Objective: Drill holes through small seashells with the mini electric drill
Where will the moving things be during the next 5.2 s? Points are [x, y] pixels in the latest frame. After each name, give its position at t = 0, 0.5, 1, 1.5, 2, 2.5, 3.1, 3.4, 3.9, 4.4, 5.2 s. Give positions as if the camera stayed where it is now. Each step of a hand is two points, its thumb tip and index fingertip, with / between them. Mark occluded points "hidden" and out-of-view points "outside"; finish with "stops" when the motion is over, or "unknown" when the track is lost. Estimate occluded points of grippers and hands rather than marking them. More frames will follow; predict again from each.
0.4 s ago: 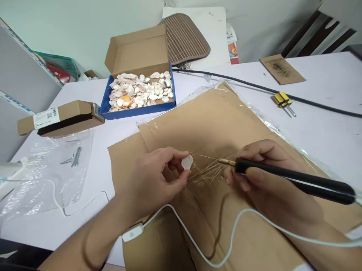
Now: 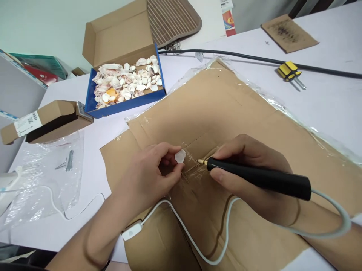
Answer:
right hand: [208, 167]/[218, 164] [207, 174]/[220, 167] [207, 175]/[218, 166] [208, 175]/[219, 166] [207, 174]/[218, 167] [207, 169]/[221, 167] stops

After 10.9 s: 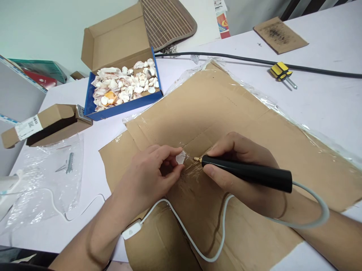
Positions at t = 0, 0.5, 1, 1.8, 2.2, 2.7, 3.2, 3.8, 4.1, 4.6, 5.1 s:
small white ribbed seashell: [180, 158] [180, 158] [180, 158] [180, 158] [180, 157] [180, 148] stops
black mini electric drill with white cord: [246, 171] [245, 170] [245, 171] [237, 173] [236, 175] [231, 161] [230, 163] [233, 162] [232, 162] [232, 166] [233, 165]
left hand: [176, 163]/[182, 155] [177, 163]/[182, 155] [176, 162]/[182, 155] [177, 163]/[182, 154] [177, 163]/[182, 153] [179, 156]/[181, 146] stops
right hand: [204, 165]/[214, 165] [203, 165]/[212, 163] [203, 165]/[212, 164] [201, 169]/[211, 164] [198, 172]/[209, 166] [192, 160]/[207, 155] [192, 160]/[206, 155] [198, 158]/[208, 155] [198, 158]/[208, 154] [198, 162]/[208, 157] [198, 164]/[203, 155]

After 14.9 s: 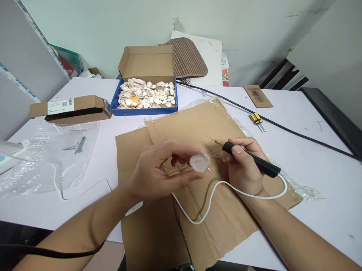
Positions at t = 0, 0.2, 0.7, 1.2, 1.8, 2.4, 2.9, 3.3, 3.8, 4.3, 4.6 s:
small white ribbed seashell: [200, 162] [201, 170] [199, 170] [172, 137] [177, 147] [177, 147] [177, 147] [177, 147] [177, 147] [177, 147] hidden
black mini electric drill with white cord: [250, 159] [244, 158] [240, 159] [253, 162] [256, 160] [253, 172] [276, 186] [253, 195] [252, 201] [249, 206] [249, 206]
left hand: [204, 172]/[199, 153] [212, 186]/[207, 163] [207, 181]/[211, 158] [185, 149]/[171, 134] [170, 146]/[175, 140] [141, 200]/[136, 206] [153, 148]/[150, 155] [220, 161]/[224, 158] [203, 155]/[212, 152] [198, 159]/[203, 153] [194, 158]/[202, 141]
right hand: [233, 142]/[230, 143] [225, 143]/[226, 144] [221, 148]/[222, 145] [236, 158]/[232, 149] [236, 150]/[236, 143] [235, 166]/[233, 155] [253, 183]/[249, 165] [223, 189]/[245, 164] [223, 206]/[238, 176] [238, 221]/[247, 186] [245, 219]/[246, 185]

